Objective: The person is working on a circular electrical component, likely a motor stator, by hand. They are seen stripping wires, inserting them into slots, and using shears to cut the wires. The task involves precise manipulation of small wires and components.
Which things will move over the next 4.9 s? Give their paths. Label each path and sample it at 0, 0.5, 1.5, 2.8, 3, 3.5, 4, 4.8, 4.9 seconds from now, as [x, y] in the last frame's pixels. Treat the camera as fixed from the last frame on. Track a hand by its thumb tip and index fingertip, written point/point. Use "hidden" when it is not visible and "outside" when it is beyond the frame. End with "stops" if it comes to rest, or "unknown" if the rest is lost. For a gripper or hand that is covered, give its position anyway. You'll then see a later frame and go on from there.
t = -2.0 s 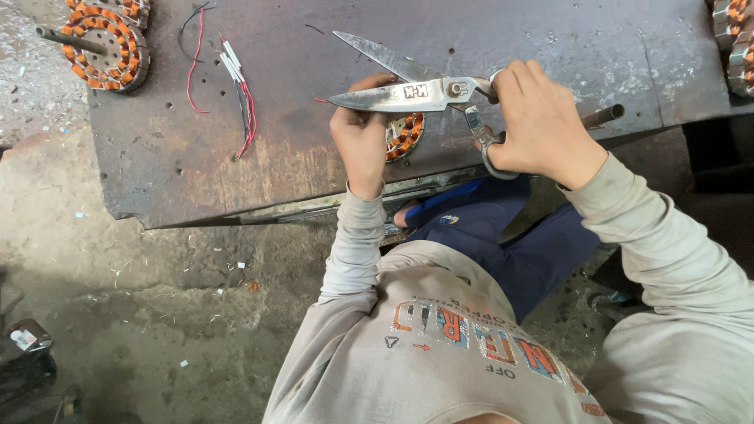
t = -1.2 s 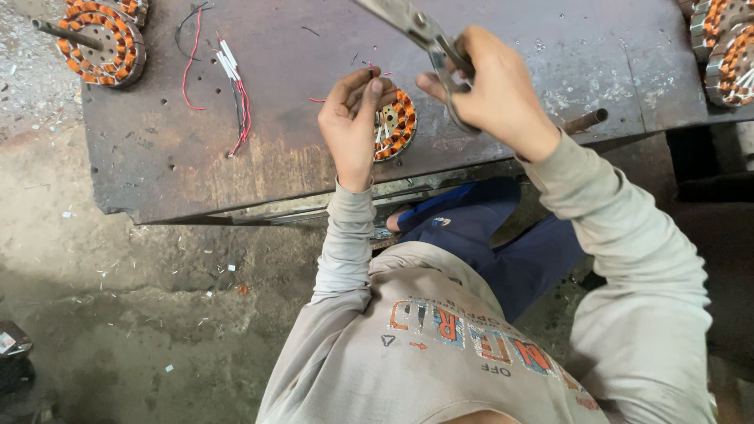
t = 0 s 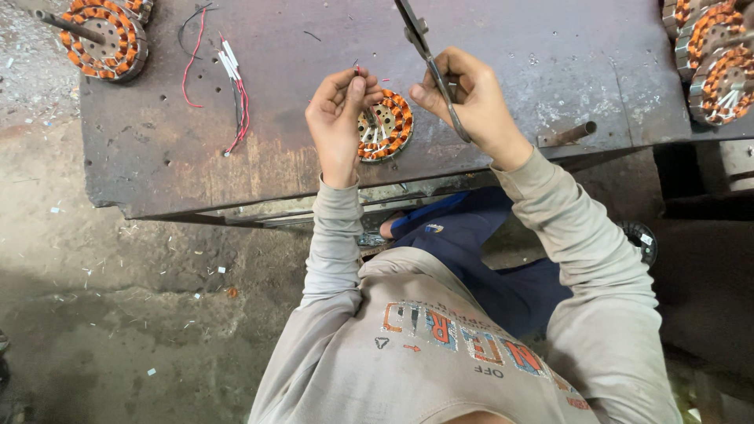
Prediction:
large metal shears: [424, 49] [418, 80] stops
left hand: [359, 79]/[363, 69] [358, 85]/[357, 69] [363, 90]/[361, 84] [370, 99]/[376, 88] [370, 103]/[377, 92] [380, 120]/[378, 108] [389, 131]/[390, 122] [390, 142]/[386, 129] [394, 142]/[389, 132]
right hand: [415, 95]/[429, 86] [431, 142]/[466, 94] [473, 109]/[472, 89] [390, 92]/[379, 76] [377, 98]/[369, 87] [396, 108]/[400, 102] [399, 135]/[388, 124] [397, 146]/[397, 130] [401, 144]/[395, 137]

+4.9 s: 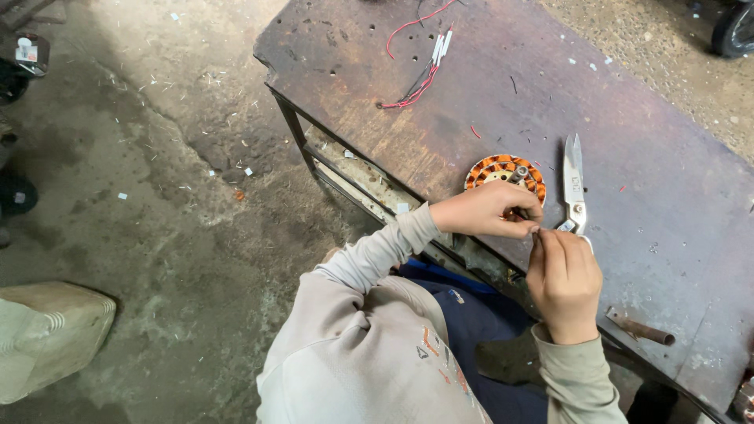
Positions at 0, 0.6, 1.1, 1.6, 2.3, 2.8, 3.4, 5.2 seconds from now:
left hand: [531, 231]/[531, 221] [528, 241]/[531, 227] [529, 240]/[533, 229] [522, 245]/[524, 229] [525, 246]/[529, 234] [526, 244]/[530, 234] [518, 239]/[535, 236] unknown
right hand: [538, 238]/[544, 231] [539, 244]/[547, 240] [540, 244]/[548, 239] [527, 247]/[539, 241] [545, 248]/[531, 253] [535, 245]/[544, 245] [542, 246]/[536, 254] [512, 302]/[505, 298]

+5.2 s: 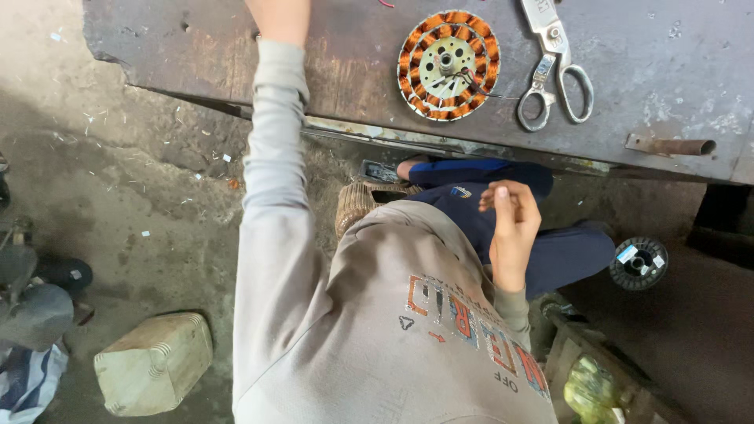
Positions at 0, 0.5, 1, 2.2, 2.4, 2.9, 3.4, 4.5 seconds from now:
copper-wound motor stator with shaft: [448, 66] [448, 66] [448, 66] [448, 66] [448, 66] [462, 67] [466, 68] [469, 70]
short black wire: hidden hidden hidden [517, 163] [556, 151] [512, 116] [496, 76] [478, 75]
right hand: [501, 189]/[494, 187] [522, 218]/[513, 216] [515, 206]/[505, 203] [524, 182]/[513, 185] [535, 175]/[529, 172] [531, 139]/[544, 139] [527, 96]/[534, 94] [513, 77]/[514, 71]

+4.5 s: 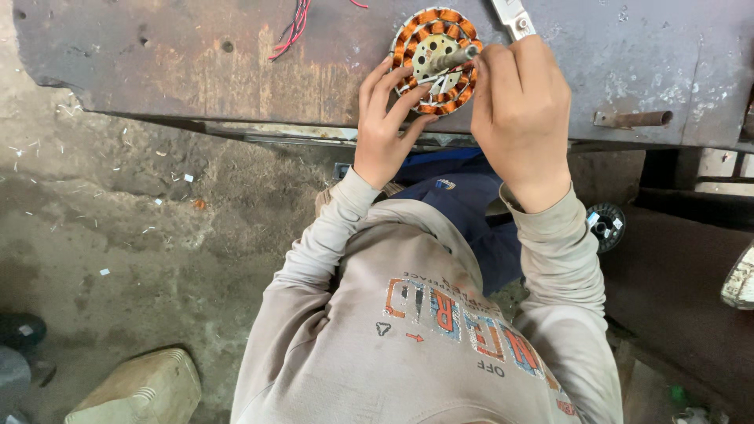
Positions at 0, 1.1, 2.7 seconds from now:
copper-wound motor stator with shaft: [437, 61] [444, 59] [452, 55]
short black wire: [454, 68] [468, 57] hidden
right hand: [488, 67]/[490, 61] [504, 22]/[501, 9] unknown

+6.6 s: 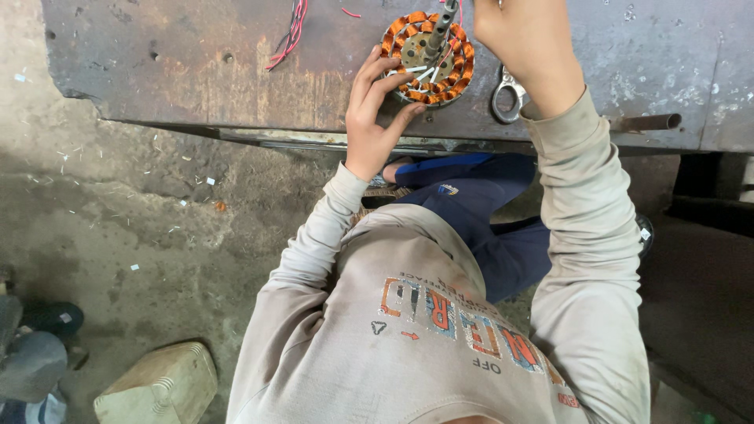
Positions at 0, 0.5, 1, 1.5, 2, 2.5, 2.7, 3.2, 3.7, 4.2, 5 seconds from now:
copper-wound motor stator with shaft: [426, 58] [428, 57] [431, 56] [417, 59] [407, 55] [409, 60] [412, 64] [414, 62] [415, 54] [412, 57] [422, 58]
left hand: [421, 108]/[407, 76] [413, 83]/[404, 58] [418, 75]/[416, 61] [402, 70]/[402, 51] [406, 69]/[397, 45] [407, 72]/[392, 64] [406, 78]/[394, 61] [400, 90]/[384, 79] [390, 105]/[379, 93] [391, 98]/[385, 90] [386, 97]/[384, 83]

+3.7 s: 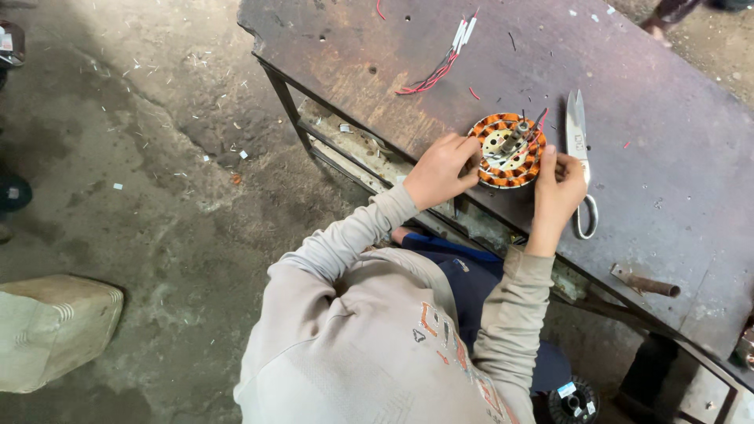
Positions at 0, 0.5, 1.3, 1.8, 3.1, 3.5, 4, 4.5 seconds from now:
copper-wound motor stator with shaft: [507, 150] [507, 150] [519, 153] [526, 148] [507, 159] [515, 162] [518, 151] [517, 153]
left hand: [474, 173]/[473, 160] [479, 168]/[477, 160] [476, 165]/[480, 155] [480, 170]/[489, 164] [471, 175]/[467, 165] [474, 175]/[477, 165] [471, 173]/[487, 166] [475, 169]/[467, 184]
right hand: [549, 150]/[551, 158] [531, 136]/[544, 124] [549, 162]/[552, 160] [498, 182]/[501, 175] [483, 182]/[486, 168] [485, 185]/[487, 175] [486, 178]/[494, 170] [485, 177]/[490, 171]

